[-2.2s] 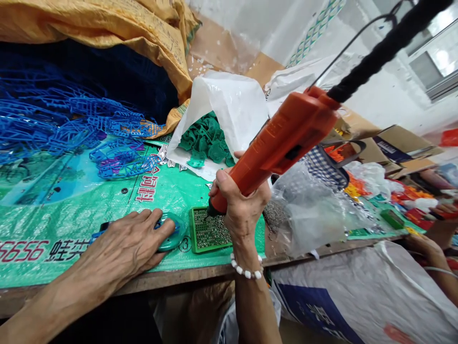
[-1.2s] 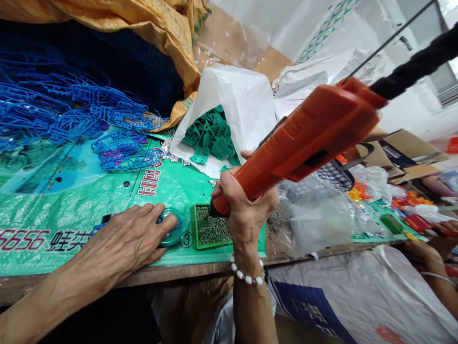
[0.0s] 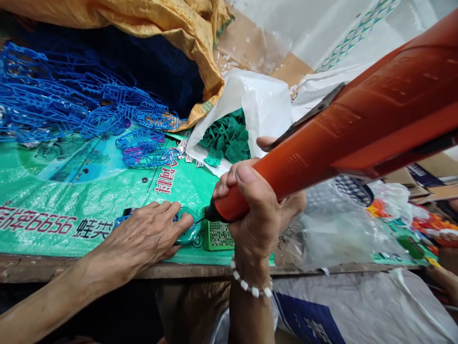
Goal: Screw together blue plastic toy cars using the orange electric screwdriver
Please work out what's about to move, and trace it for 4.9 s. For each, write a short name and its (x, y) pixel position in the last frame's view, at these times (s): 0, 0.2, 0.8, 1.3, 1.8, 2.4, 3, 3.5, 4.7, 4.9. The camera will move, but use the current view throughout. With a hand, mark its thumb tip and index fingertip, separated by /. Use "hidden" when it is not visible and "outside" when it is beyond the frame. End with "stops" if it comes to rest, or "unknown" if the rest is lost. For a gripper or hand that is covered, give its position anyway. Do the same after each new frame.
orange electric screwdriver: (340, 129) (334, 127) (359, 130) (348, 151) (339, 157) (348, 142) (300, 153) (311, 140) (311, 122) (310, 128)
left hand: (172, 234)/(184, 225) (172, 231)/(184, 225) (175, 232)/(187, 221) (173, 235)/(184, 221) (169, 235)/(181, 225) (176, 229)/(189, 222) (175, 234)/(189, 215) (175, 236)/(190, 205) (177, 235)/(188, 212) (172, 235)/(187, 222)
right hand: (237, 161)/(275, 130) (232, 163)/(259, 145) (237, 174)/(262, 144) (246, 178)/(260, 164) (247, 178)/(271, 157) (256, 166)/(282, 152) (232, 158)/(268, 129) (231, 150)/(274, 117) (219, 146)/(241, 136) (229, 150)/(247, 139)

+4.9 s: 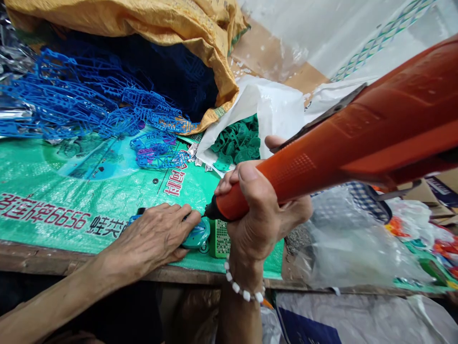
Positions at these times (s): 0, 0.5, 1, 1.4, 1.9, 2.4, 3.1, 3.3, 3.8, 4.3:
orange electric screwdriver: (340, 143) (360, 155) (356, 147) (353, 143) (363, 141) (361, 149) (354, 150) (343, 149) (333, 142) (331, 143)
right hand: (249, 160)/(267, 149) (261, 159)/(292, 146) (252, 162)/(269, 166) (248, 157)/(280, 146) (251, 161)/(271, 166) (256, 154)/(276, 160) (254, 156)/(286, 144) (250, 158)/(284, 142) (243, 151)/(271, 139) (241, 156)/(272, 141)

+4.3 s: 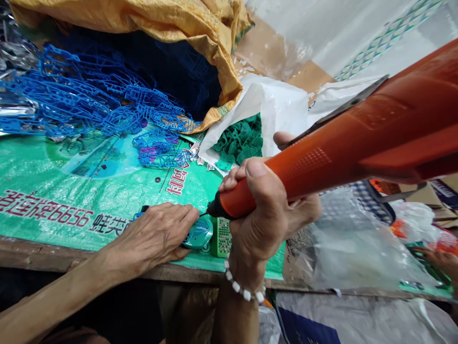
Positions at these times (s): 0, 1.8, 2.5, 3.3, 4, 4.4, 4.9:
orange electric screwdriver: (343, 143) (389, 187) (366, 187) (375, 186) (383, 188) (379, 187) (385, 184)
left hand: (179, 239)/(191, 231) (185, 233)/(188, 228) stops
right hand: (247, 155)/(279, 141) (266, 198)/(272, 202) (263, 196)/(268, 200) (264, 197)/(265, 204) (266, 197)/(269, 202) (264, 195)/(272, 199) (267, 194)/(268, 198)

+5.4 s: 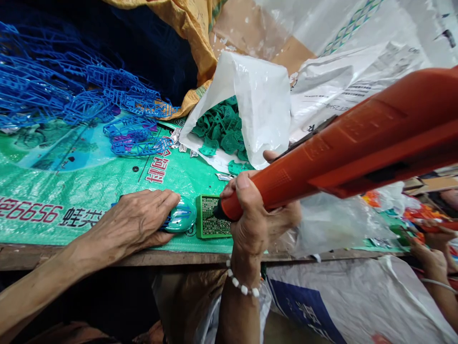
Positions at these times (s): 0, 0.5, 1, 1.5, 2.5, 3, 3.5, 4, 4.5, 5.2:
orange electric screwdriver: (343, 148) (342, 147) (320, 133) (306, 148) (301, 166) (314, 162) (328, 158) (340, 158) (409, 147) (409, 130)
blue and teal toy car: (162, 214) (163, 212) (167, 213) (167, 214) (167, 215) (169, 214) (168, 213) (168, 212) (164, 211) (154, 220)
left hand: (166, 222)/(172, 214) (172, 222)/(172, 214) (169, 224)/(177, 214) (172, 225)/(178, 214) (171, 226)/(177, 215) (173, 226)/(177, 214) (172, 224)/(193, 212) (168, 221)/(191, 211) (184, 244)/(199, 192) (168, 225)/(168, 231)
right hand: (239, 172)/(244, 177) (245, 166)/(266, 156) (222, 142)/(259, 110) (212, 158)/(243, 140) (219, 164)/(257, 117) unknown

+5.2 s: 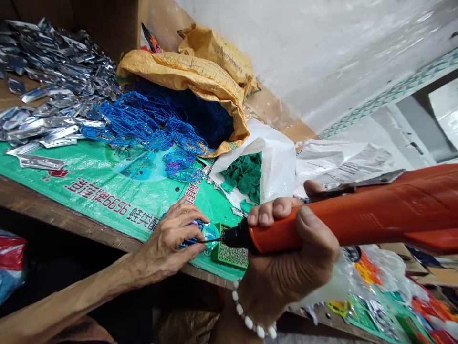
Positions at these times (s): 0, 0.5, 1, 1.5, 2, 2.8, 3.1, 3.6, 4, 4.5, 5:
orange electric screwdriver: (351, 217) (343, 222) (338, 221) (323, 219) (313, 217) (320, 204) (325, 201) (307, 150) stops
blue and teal toy car: (193, 232) (194, 230) (192, 229) (193, 231) (193, 230) (193, 231) (188, 226) (172, 219) (169, 218) (169, 219) (170, 224)
left hand: (203, 239)/(203, 244) (209, 241)/(207, 245) (212, 245)/(211, 245) (192, 241)/(198, 231) (193, 241)/(198, 232) (195, 241)/(200, 232) (185, 233)/(198, 223) (169, 227)/(180, 208) (168, 218)/(173, 200) (165, 222)/(173, 211) (164, 228)/(174, 216)
right hand: (299, 207)/(319, 184) (286, 209)/(302, 197) (284, 213)/(305, 195) (268, 209)/(289, 198) (262, 208)/(287, 192) (254, 202)/(275, 191) (271, 201)/(282, 198) (186, 228)/(190, 211) (177, 231)/(183, 213) (176, 232)/(189, 211) (176, 235)/(193, 213)

